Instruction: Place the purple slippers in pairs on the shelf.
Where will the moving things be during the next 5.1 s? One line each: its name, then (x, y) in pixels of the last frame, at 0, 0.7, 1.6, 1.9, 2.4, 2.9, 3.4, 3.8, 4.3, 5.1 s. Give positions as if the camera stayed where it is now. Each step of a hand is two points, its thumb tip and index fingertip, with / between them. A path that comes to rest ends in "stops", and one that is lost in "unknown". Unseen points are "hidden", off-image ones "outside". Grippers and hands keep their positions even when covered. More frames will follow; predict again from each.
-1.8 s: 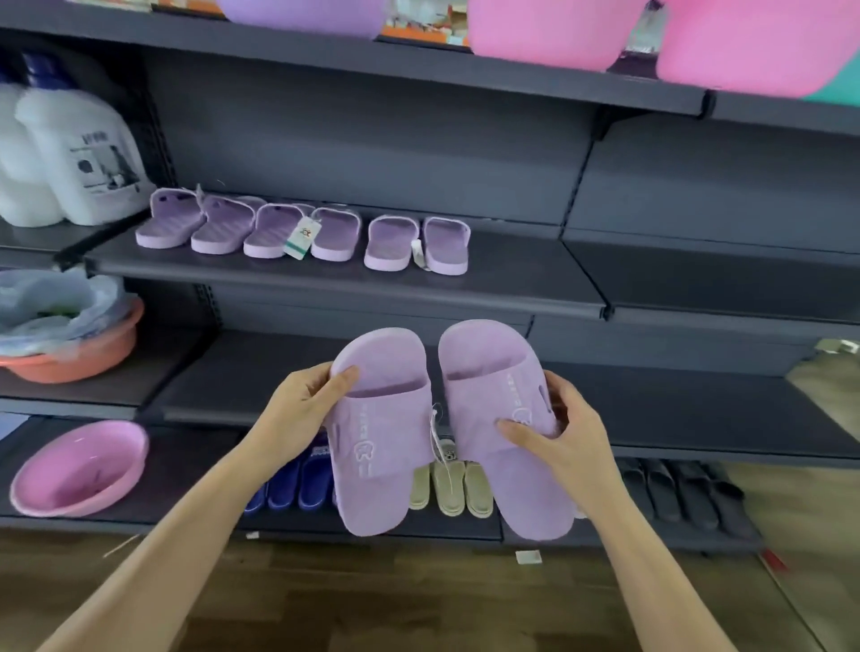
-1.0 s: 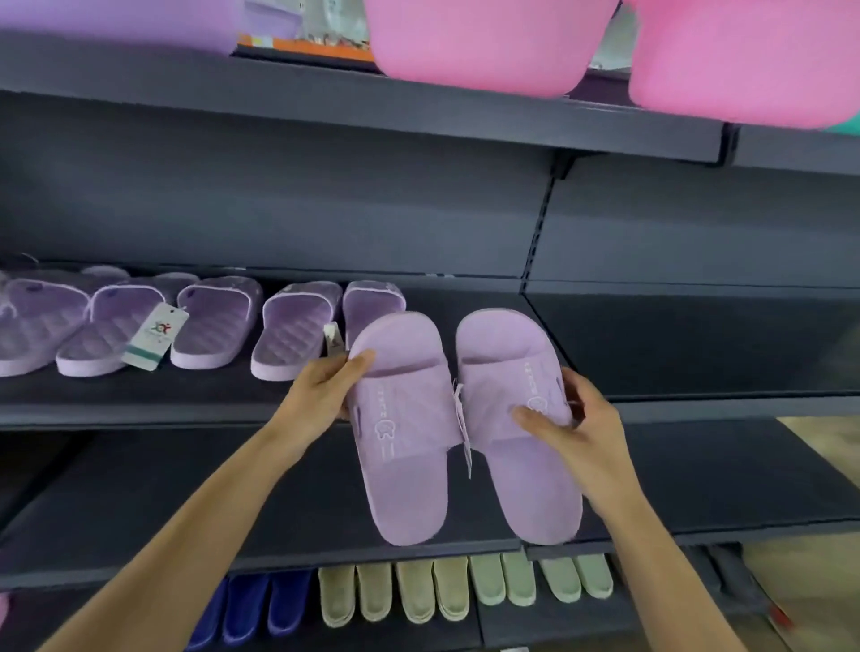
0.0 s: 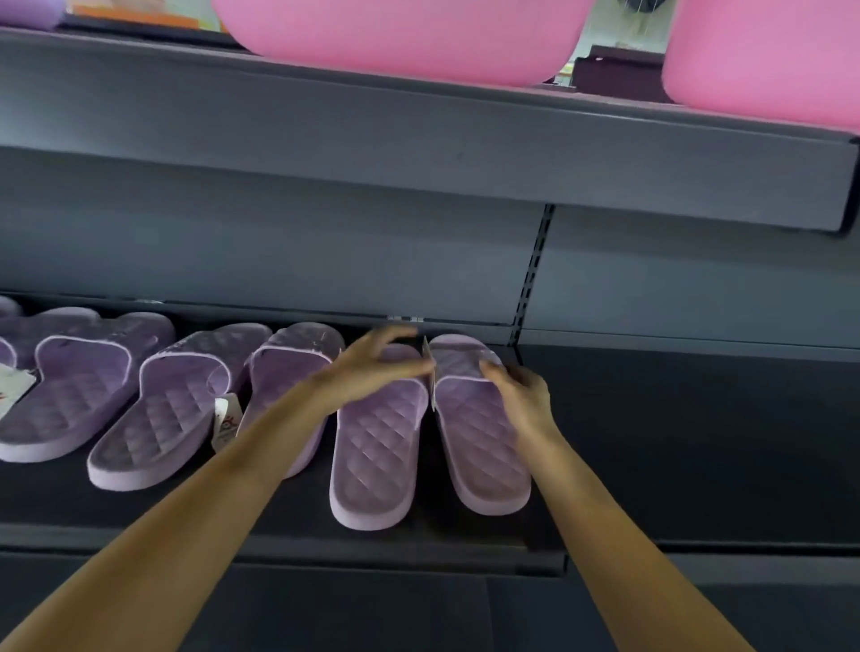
left hand: (432, 366)/(428, 339) (387, 409)/(385, 371) outside outside unknown
right hand: (484, 360)/(484, 373) (484, 417)/(501, 380) outside outside unknown

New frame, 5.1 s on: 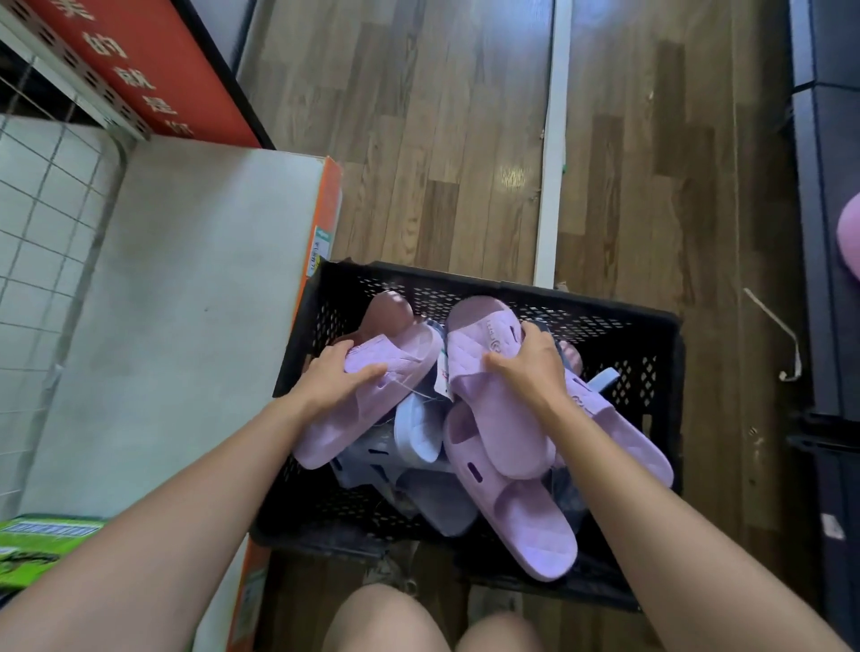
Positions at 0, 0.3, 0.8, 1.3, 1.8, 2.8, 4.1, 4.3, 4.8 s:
purple quilted slipper: (370, 393) (369, 392) (363, 405) (357, 411) hidden hidden hidden hidden hidden
purple quilted slipper: (497, 386) (524, 401) (560, 427) (587, 442) hidden hidden hidden hidden hidden
left hand: (387, 365)/(354, 340) (377, 357)/(360, 370) (379, 396)/(372, 388) (376, 398)/(342, 374) unknown
right hand: (488, 356)/(511, 344) (518, 376)/(527, 351) (560, 413)/(580, 372) (572, 421)/(621, 352) unknown

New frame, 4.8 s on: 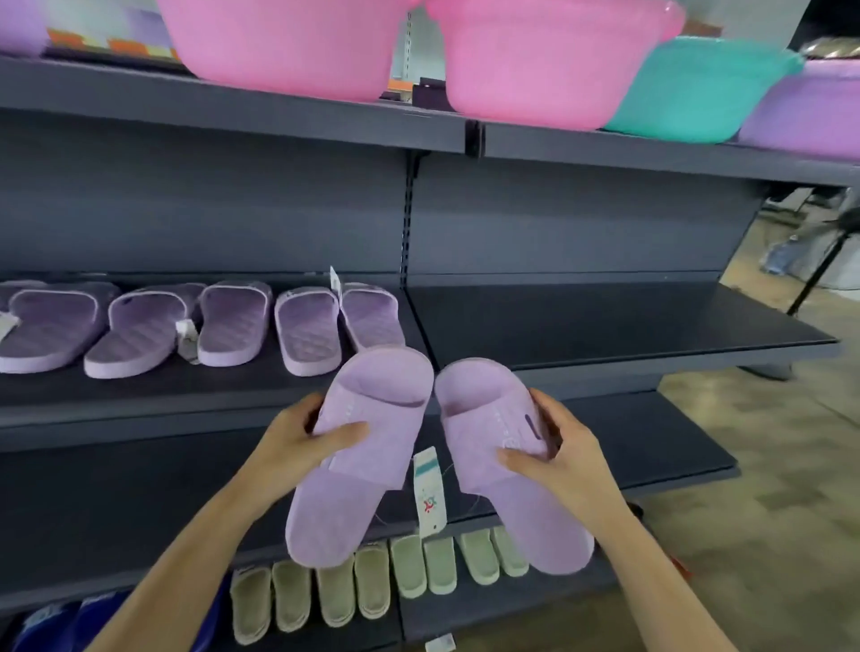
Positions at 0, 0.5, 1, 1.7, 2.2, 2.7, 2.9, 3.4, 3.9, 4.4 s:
purple quilted slipper: (360, 453) (442, 359) (449, 317) (449, 323) (451, 322) (451, 322) (451, 322) hidden hidden hidden
purple quilted slipper: (509, 461) (537, 362) (517, 315) (502, 328) (506, 325) (506, 325) (506, 325) hidden hidden hidden
left hand: (367, 429)/(362, 404) (452, 314)/(437, 318) (449, 262)/(435, 288) (439, 305)/(425, 289) (437, 357)/(426, 332) (328, 448)/(297, 419) (197, 588)/(169, 539) outside unknown
right hand: (498, 449)/(517, 389) (534, 341)/(544, 311) (518, 277)/(517, 285) (512, 310)/(511, 291) (525, 348)/(519, 324) (464, 402)/(449, 367) (381, 467)/(365, 423) outside unknown

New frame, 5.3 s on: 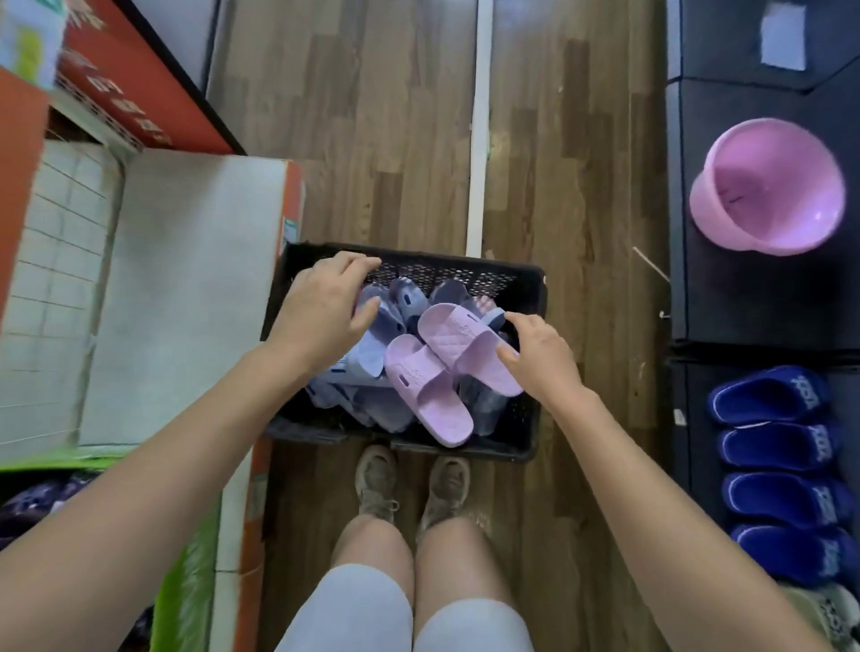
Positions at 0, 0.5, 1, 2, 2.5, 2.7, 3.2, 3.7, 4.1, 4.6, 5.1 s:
purple quilted slipper: (427, 390) (427, 390) (428, 390) (408, 384) (407, 279) (410, 195) hidden hidden hidden hidden hidden
purple quilted slipper: (470, 347) (464, 348) (486, 368) (519, 367) (669, 323) (811, 333) hidden hidden hidden hidden hidden
left hand: (374, 298)/(372, 264) (393, 362)/(395, 337) (407, 383)/(393, 376) (420, 383)/(387, 359) (415, 282)/(346, 245) (393, 116)/(326, 79) unknown
right hand: (499, 342)/(508, 312) (462, 344)/(487, 326) (487, 355)/(506, 345) (518, 371)/(547, 349) (664, 334)/(746, 284) (813, 349)/outside unknown

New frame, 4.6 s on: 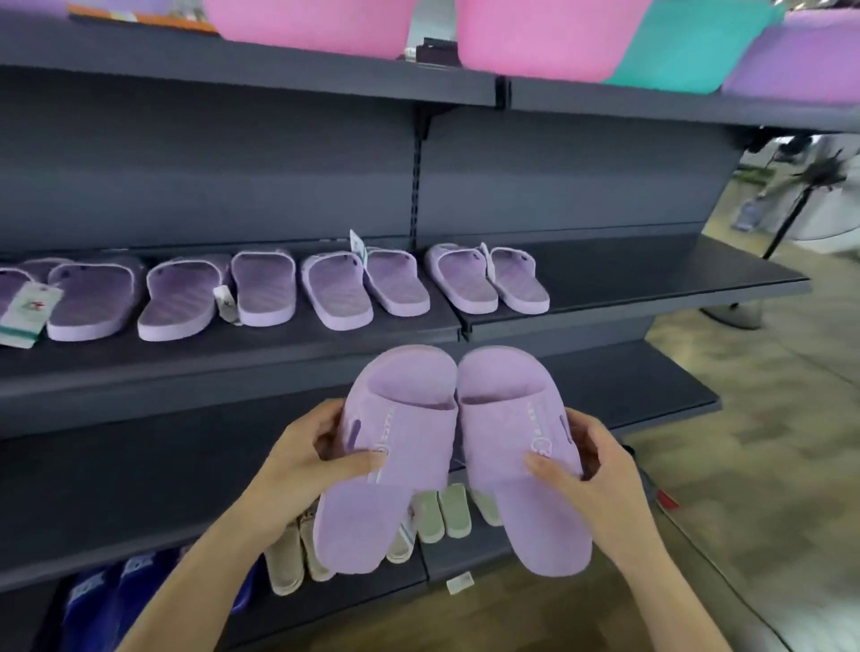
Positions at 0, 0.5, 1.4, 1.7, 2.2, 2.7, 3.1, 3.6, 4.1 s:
purple quilted slipper: (386, 454) (466, 362) (527, 283) (518, 289) (549, 287) (553, 272) (553, 272) hidden hidden
purple quilted slipper: (521, 456) (576, 335) (635, 255) (627, 257) (642, 257) (665, 250) hidden hidden hidden
left hand: (383, 461)/(378, 414) (485, 321)/(474, 305) (565, 229)/(561, 233) (563, 244)/(558, 241) (581, 253)/(562, 229) (537, 291)/(497, 267) (375, 441)/(328, 398) outside unknown
right hand: (519, 453)/(548, 412) (580, 335)/(597, 315) (626, 237)/(625, 255) (619, 234)/(606, 234) (628, 262)/(624, 241) (594, 286)/(584, 259) (494, 362)/(468, 326) (209, 545)/(137, 508) outside

